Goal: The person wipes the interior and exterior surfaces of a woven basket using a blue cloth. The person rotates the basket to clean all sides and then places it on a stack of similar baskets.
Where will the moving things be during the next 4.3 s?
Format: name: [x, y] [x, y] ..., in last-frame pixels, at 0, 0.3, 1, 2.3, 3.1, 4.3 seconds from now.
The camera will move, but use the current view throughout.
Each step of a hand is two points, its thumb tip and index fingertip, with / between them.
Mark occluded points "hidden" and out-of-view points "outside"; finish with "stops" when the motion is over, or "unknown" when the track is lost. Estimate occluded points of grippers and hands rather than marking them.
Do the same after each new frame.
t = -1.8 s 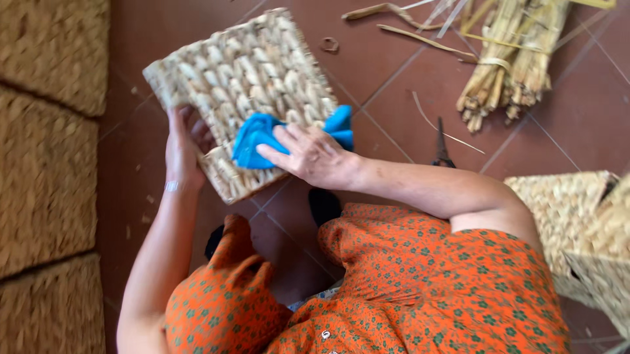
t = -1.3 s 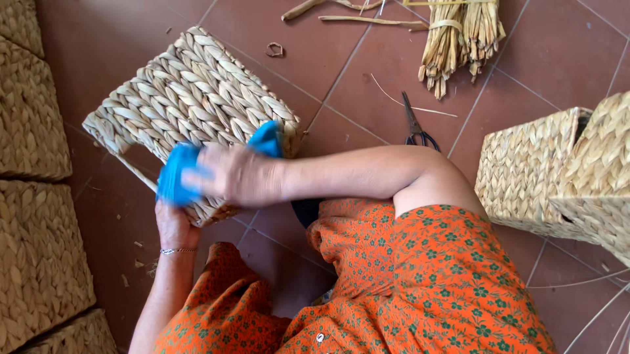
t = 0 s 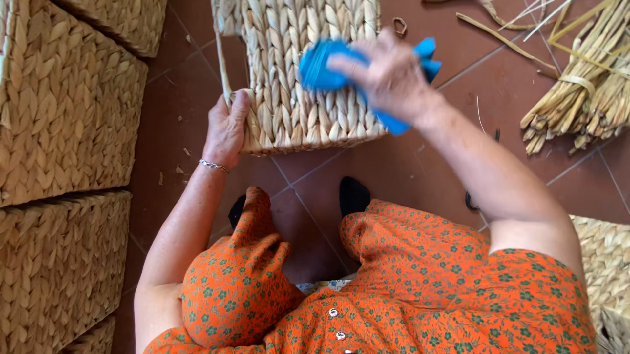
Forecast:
woven basket with handle cutouts: [300, 69] [301, 64] [306, 63] [295, 70] [298, 67] [304, 49]
blue cloth: [349, 74] [349, 58] [347, 21] [369, 35] [365, 37] [362, 36]
left hand: [241, 93]/[250, 94] [232, 89]/[250, 93] [222, 86]/[255, 91] [261, 84]/[234, 52] [221, 23]/[199, 10] [270, 90]/[283, 82]

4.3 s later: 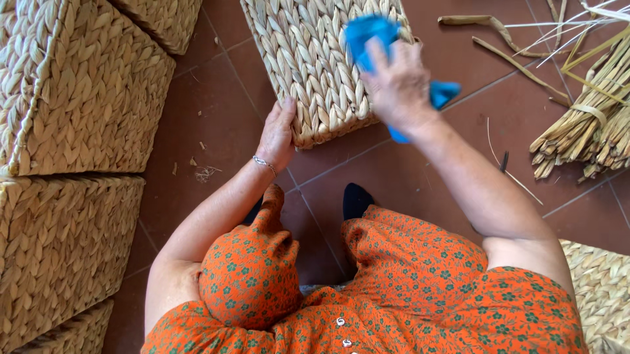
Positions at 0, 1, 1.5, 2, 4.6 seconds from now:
woven basket with handle cutouts: [325, 61] [338, 57] [339, 49] [335, 61] [347, 67]
blue cloth: [384, 54] [307, 42] [247, 49] [376, 37] hidden
left hand: [289, 97]/[301, 90] [304, 118]/[303, 97] [311, 117]/[304, 93] [311, 122]/[306, 96] [279, 111]/[296, 102]
right hand: [363, 78]/[369, 47] [327, 39]/[301, 24] [278, 52]/[257, 41] outside unknown

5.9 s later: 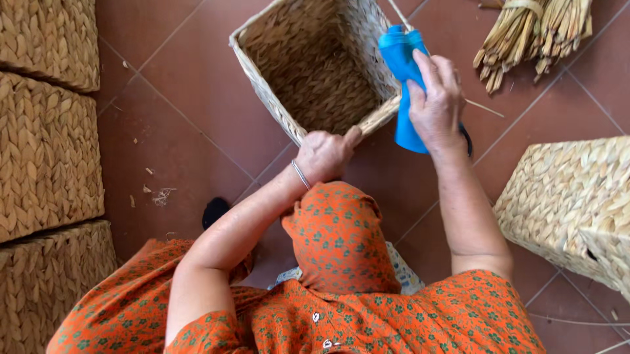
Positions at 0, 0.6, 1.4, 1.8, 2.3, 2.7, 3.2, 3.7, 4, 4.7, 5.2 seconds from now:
woven basket with handle cutouts: [320, 64] [307, 78] [300, 67] [299, 59] [348, 58] [359, 53] [348, 63] [330, 70] [331, 62] [319, 53] [321, 69]
blue cloth: [407, 84] [398, 75] [389, 79] [369, 122] [437, 102] [343, 125] [351, 131] [380, 112] [411, 106] [391, 95] [410, 124]
left hand: [352, 153]/[351, 140] [311, 157]/[304, 132] [279, 122]/[258, 101] [310, 136]/[276, 129] [322, 139]/[333, 114] [328, 137]/[333, 116] [326, 147]/[327, 131] [284, 99]/[255, 18] [276, 109]/[244, 53] [300, 142]/[304, 115] [299, 148]/[299, 111]
right hand: [413, 81]/[424, 51] [401, 71]/[406, 44] [396, 60]/[401, 29] [371, 135]/[372, 107] [449, 81]/[469, 56] [354, 134]/[350, 114] [374, 132]/[370, 110] [387, 110]/[397, 86] [421, 99]/[441, 79] [400, 86]/[410, 54] [418, 106]/[430, 86]

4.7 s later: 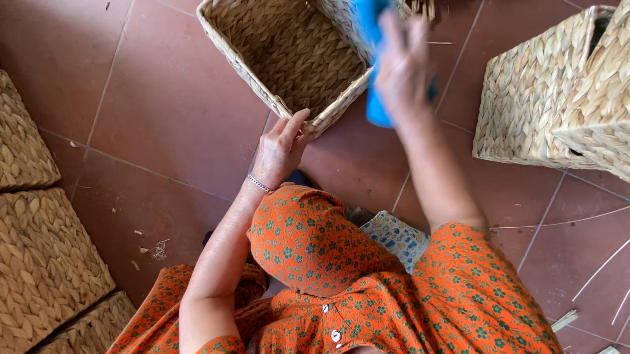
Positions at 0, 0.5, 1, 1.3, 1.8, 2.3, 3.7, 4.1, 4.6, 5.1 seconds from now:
woven basket with handle cutouts: [295, 49] [303, 63] [340, 47] [346, 43] [324, 44] [327, 43] [319, 83] [267, 97] [257, 82] [252, 73]
blue cloth: [377, 59] [403, 78] [360, 109] [414, 47] [408, 47] [402, 47] [442, 99] [317, 123] [299, 116] [387, 87]
left hand: [309, 138]/[303, 112] [310, 145]/[298, 110] [313, 125]/[306, 76] [317, 76]/[304, 64] [298, 100]/[284, 67] [314, 111]/[306, 96] [293, 82]/[284, 94] [179, 116]/[192, 127] [167, 106]/[184, 119] [170, 98]/[182, 122]
right hand: [382, 47]/[381, 13] [404, 59]/[409, 35] [368, 116]/[363, 91] [423, 39]/[431, 12] unknown

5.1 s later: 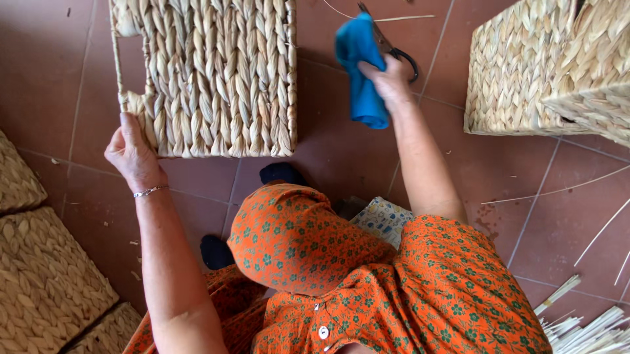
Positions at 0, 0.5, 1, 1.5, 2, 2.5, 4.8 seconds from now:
woven basket with handle cutouts: [209, 74] [205, 62] [243, 36] [413, 48] [486, 65] [468, 38] [468, 38]
blue cloth: [362, 71] [384, 83] [383, 99] [428, 200] [447, 206] [382, 135] [111, 201]
black scissors: [389, 49] [393, 39] [386, 48] [449, 148] [478, 165] [363, 92] [291, 137]
left hand: [123, 112]/[141, 136] [120, 115]/[139, 137] [174, 93]/[173, 99] [425, 70]/[421, 51] [397, 135]/[417, 95] [331, 118]/[335, 104] unknown
right hand: [359, 65]/[368, 47] [381, 94]/[406, 70] [382, 102]/[392, 95] [425, 196]/[429, 185] [445, 200]/[457, 191] [385, 147]/[387, 132] [95, 214]/[79, 200]

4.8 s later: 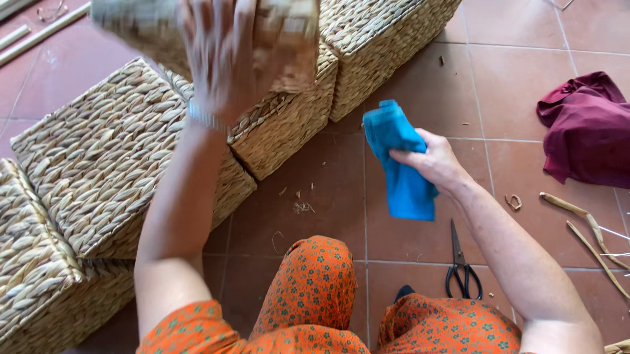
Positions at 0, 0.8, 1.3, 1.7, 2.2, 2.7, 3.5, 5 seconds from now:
blue cloth: [401, 159] [395, 218] [509, 211] [435, 187] [382, 187] [398, 145] [347, 203] [358, 166]
woven basket with handle cutouts: hidden [292, 123] [437, 168] [400, 166] [388, 157] [388, 162] stops
right hand: [392, 152]/[393, 139] [406, 155]/[399, 138] [499, 194]/[509, 180] [431, 179]/[442, 161] [382, 209]/[371, 190] [396, 169]/[391, 149] [366, 215]/[346, 198] [381, 175]/[365, 164]

